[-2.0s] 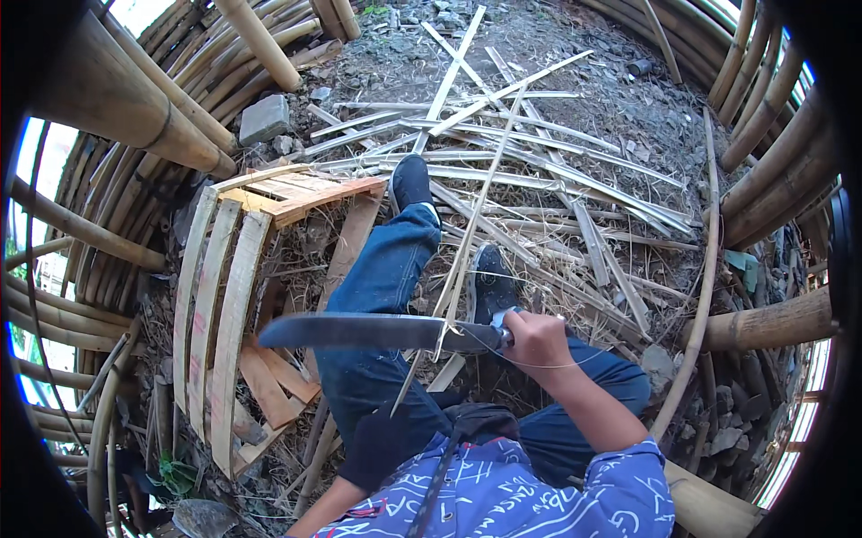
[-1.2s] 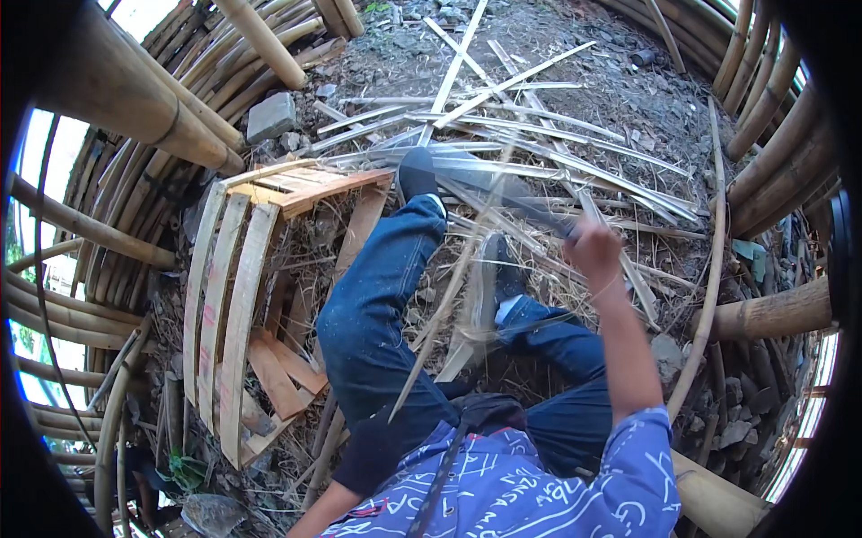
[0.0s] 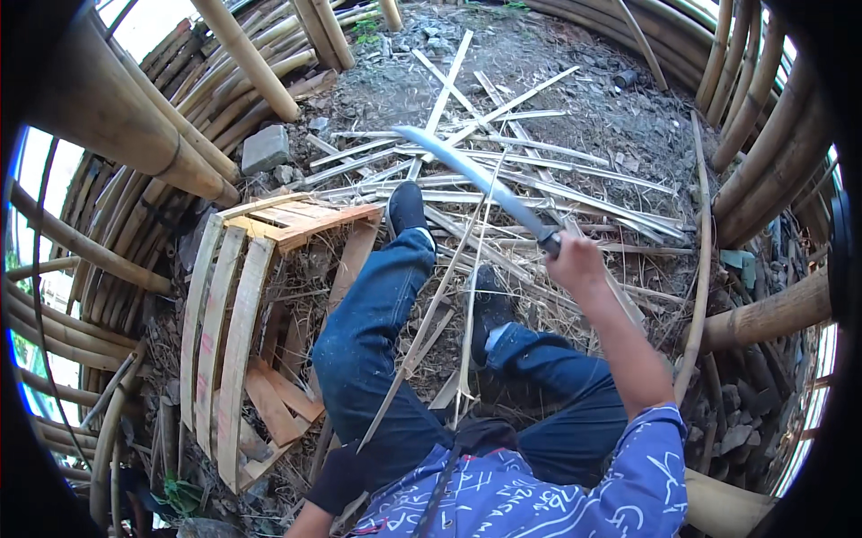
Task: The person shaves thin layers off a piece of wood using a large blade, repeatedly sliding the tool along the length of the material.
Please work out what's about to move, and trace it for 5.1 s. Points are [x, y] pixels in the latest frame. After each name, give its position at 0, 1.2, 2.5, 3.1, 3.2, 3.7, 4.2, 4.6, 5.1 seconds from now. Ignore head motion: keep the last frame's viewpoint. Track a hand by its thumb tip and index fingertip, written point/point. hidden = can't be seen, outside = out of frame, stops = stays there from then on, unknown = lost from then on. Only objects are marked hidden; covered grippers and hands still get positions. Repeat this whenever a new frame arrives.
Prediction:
large steel machete: [488, 186] [596, 281] [581, 296] [607, 286] [603, 270] [391, 256] [379, 303] [380, 289] [509, 139]
long pointed bamboo strip: [439, 296] [436, 241] [463, 259] [462, 261] [463, 259] [470, 259] [455, 269] [442, 266] [453, 276]
left hand: [370, 463]/[372, 459] [364, 415]/[357, 407] [387, 411]/[391, 412] [390, 409]/[392, 409] [389, 405]/[391, 410] [387, 409]/[389, 406] [399, 418]/[398, 415] [396, 425]/[398, 418] [385, 447]/[387, 446]
right hand: [558, 247]/[565, 246] [574, 347]/[582, 356] [572, 344]/[579, 354] [569, 343]/[575, 354] [543, 341]/[552, 351] [472, 327]/[485, 319] [481, 309]/[489, 300] [483, 287]/[489, 279] [551, 202]/[557, 205]

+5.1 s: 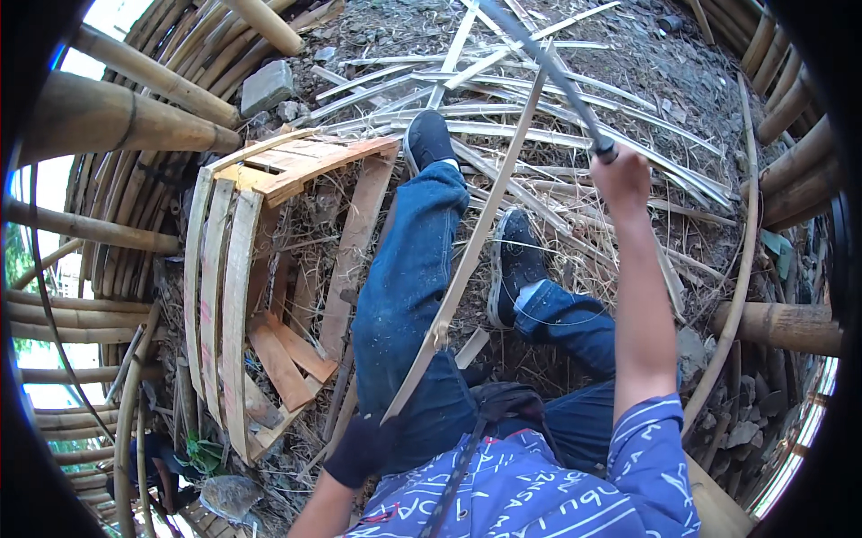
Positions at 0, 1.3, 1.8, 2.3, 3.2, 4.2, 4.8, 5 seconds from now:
large steel machete: [552, 70] [426, 226] [375, 298] [382, 267] [543, 147] [462, 113] [394, 291] [397, 286]
long pointed bamboo strip: [481, 229] [475, 221] [463, 238] [460, 246] [477, 248] [475, 247] [458, 243] [456, 244]
left hand: [396, 424]/[399, 421] [401, 418]/[406, 410] [414, 424]/[417, 413] [419, 430]/[423, 410] [407, 438]/[404, 423] [417, 432]/[415, 429] [408, 442]/[410, 434] [409, 445]/[409, 438]
right hand: [600, 150]/[606, 155] [513, 335]/[524, 334] [496, 313]/[504, 298] [501, 287]/[509, 268] [499, 237]/[519, 250] [555, 183]/[562, 183] [521, 265]/[523, 244] [515, 255]/[521, 231]

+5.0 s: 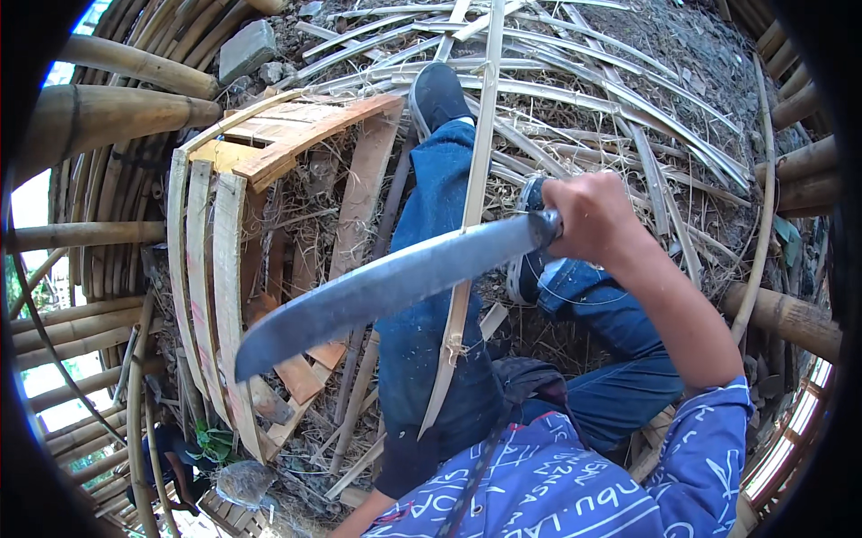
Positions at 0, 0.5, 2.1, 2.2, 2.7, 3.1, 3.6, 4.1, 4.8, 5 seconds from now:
large steel machete: [415, 272] [409, 247] [380, 241] [376, 233] [381, 136] [391, 50] [597, 127] [594, 160] [352, 315] [338, 335]
long pointed bamboo strip: [473, 213] [469, 218] [454, 199] [456, 205] [460, 205] [452, 203] [511, 212] [482, 207] [497, 213] [497, 217]
left hand: [432, 436]/[430, 428] [431, 435]/[428, 426] [417, 433]/[418, 424] [419, 435]/[421, 426] [423, 439]/[426, 430] [420, 432]/[422, 422] [414, 424]/[416, 414] [420, 426]/[419, 414] [429, 423]/[426, 425] [429, 426]/[426, 426]
right hand: [552, 234]/[559, 208] [554, 198]/[557, 174] [537, 231]/[542, 209] [535, 212]/[542, 190] [545, 137]/[553, 126] [558, 54]/[568, 52] [601, 201]/[607, 209] [550, 286]/[562, 303] [502, 359]/[517, 353] [495, 360]/[509, 353]

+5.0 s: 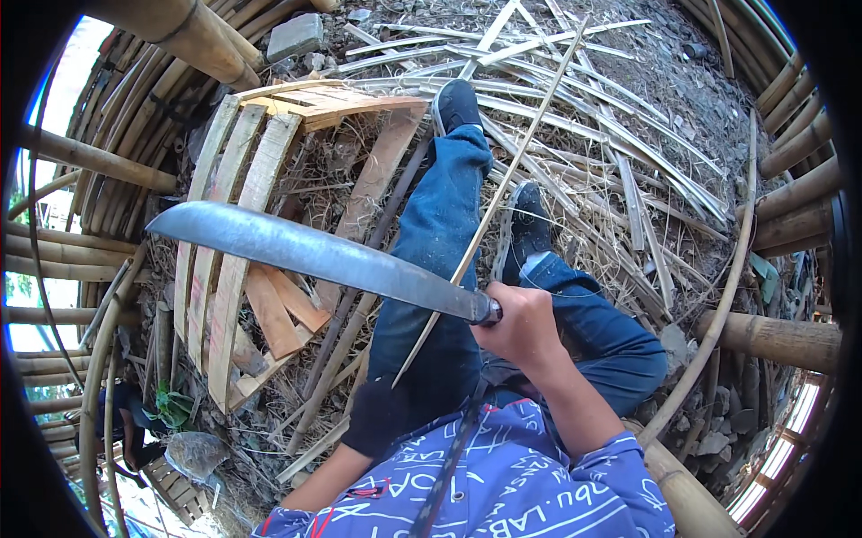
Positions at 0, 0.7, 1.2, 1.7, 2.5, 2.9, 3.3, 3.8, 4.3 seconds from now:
large steel machete: [343, 262] [358, 273] [399, 207] [393, 278] [419, 196] [454, 70] [550, 28] [585, 182] [603, 230]
long pointed bamboo strip: [492, 204] [482, 221] [464, 243] [464, 256] [449, 232] [423, 213] [414, 223] [456, 192] [481, 194]
left hand: [402, 391]/[399, 392] [405, 395]/[402, 393] [401, 383]/[394, 388] [403, 383]/[397, 383] [395, 384]/[389, 391] [381, 390]/[380, 393] [378, 391]/[378, 396] [380, 386]/[379, 392] [388, 359]/[396, 387]
right hand: [478, 308]/[491, 303] [487, 297]/[502, 287] [507, 291]/[525, 284] [516, 286]/[528, 276] [556, 208]/[563, 197] [588, 114]/[595, 112] [586, 72]/[598, 74] [586, 259]/[593, 267] [577, 292]/[580, 306]

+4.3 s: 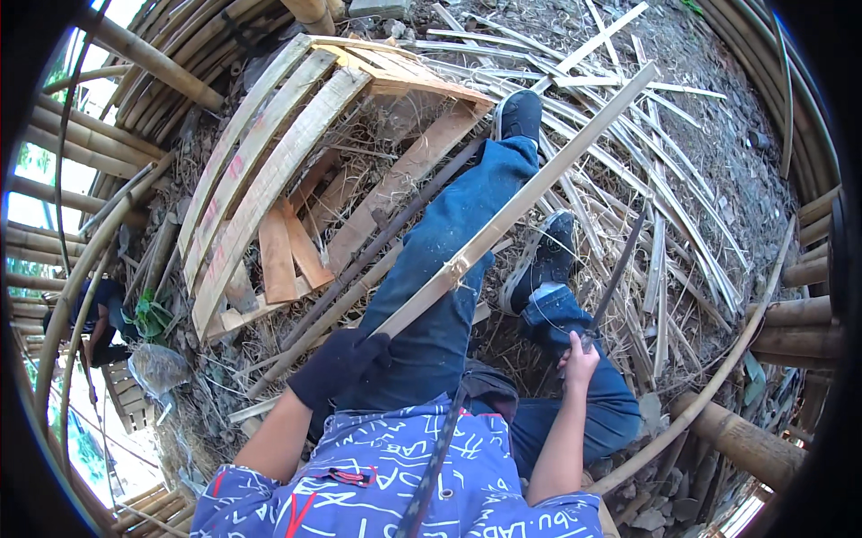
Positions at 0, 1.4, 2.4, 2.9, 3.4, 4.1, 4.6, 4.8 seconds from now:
large steel machete: [616, 276] [613, 100] [610, 109] [615, 114] [584, 134] [577, 157] [527, 180] [502, 190]
long pointed bamboo strip: [519, 206] [529, 211] [537, 207] [530, 221] [527, 220] [521, 225] [511, 228] [512, 231]
left hand: [382, 334]/[380, 363] [400, 328]/[380, 343] [392, 334]/[374, 343] [393, 333]/[372, 343] [396, 328]/[373, 338] [399, 321]/[375, 333] [398, 315]/[376, 327] [402, 316]/[380, 327]
right hand: [574, 327]/[572, 340] [654, 212]/[657, 213] [636, 230]/[649, 235] [629, 241]/[635, 243] [618, 260]/[623, 257] [581, 279]/[580, 267] [561, 290]/[557, 281] [535, 301]/[534, 285]

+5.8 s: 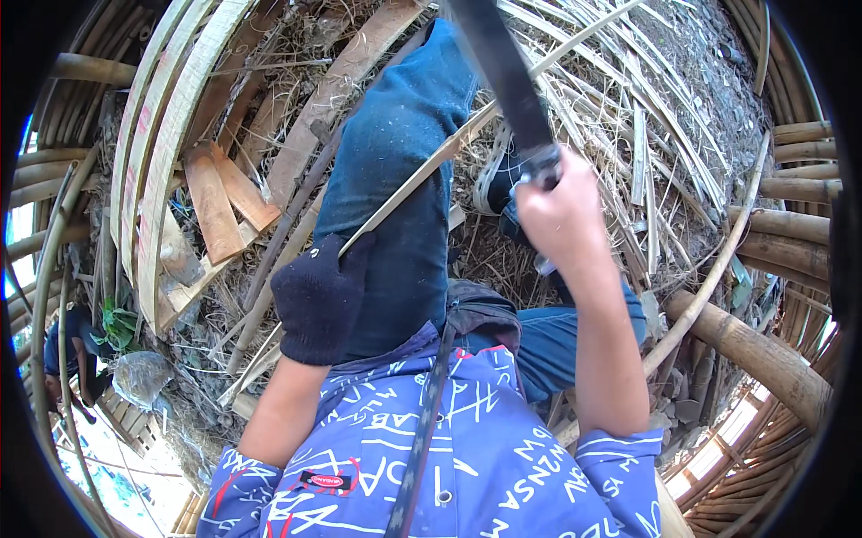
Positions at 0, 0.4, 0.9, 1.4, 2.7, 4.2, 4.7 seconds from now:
large steel machete: [509, 78] [504, 73] [594, 65] [587, 71] [560, 80] [501, 84] [478, 95]
long pointed bamboo strip: [482, 118] [486, 120] [497, 114] [494, 109] [506, 124] [486, 133] [463, 134]
left hand: [364, 235]/[340, 254] [364, 233]/[342, 246] [354, 247]/[327, 264] [350, 248]/[322, 270] [356, 246]/[331, 262] [362, 242]/[330, 268] [369, 239]/[343, 259]
right hand: [538, 176]/[536, 159] [537, 176]/[530, 155] [596, 154]/[597, 152] [598, 156]/[600, 152] [585, 173]/[586, 171] [571, 204]/[561, 188] [544, 211]/[538, 196]

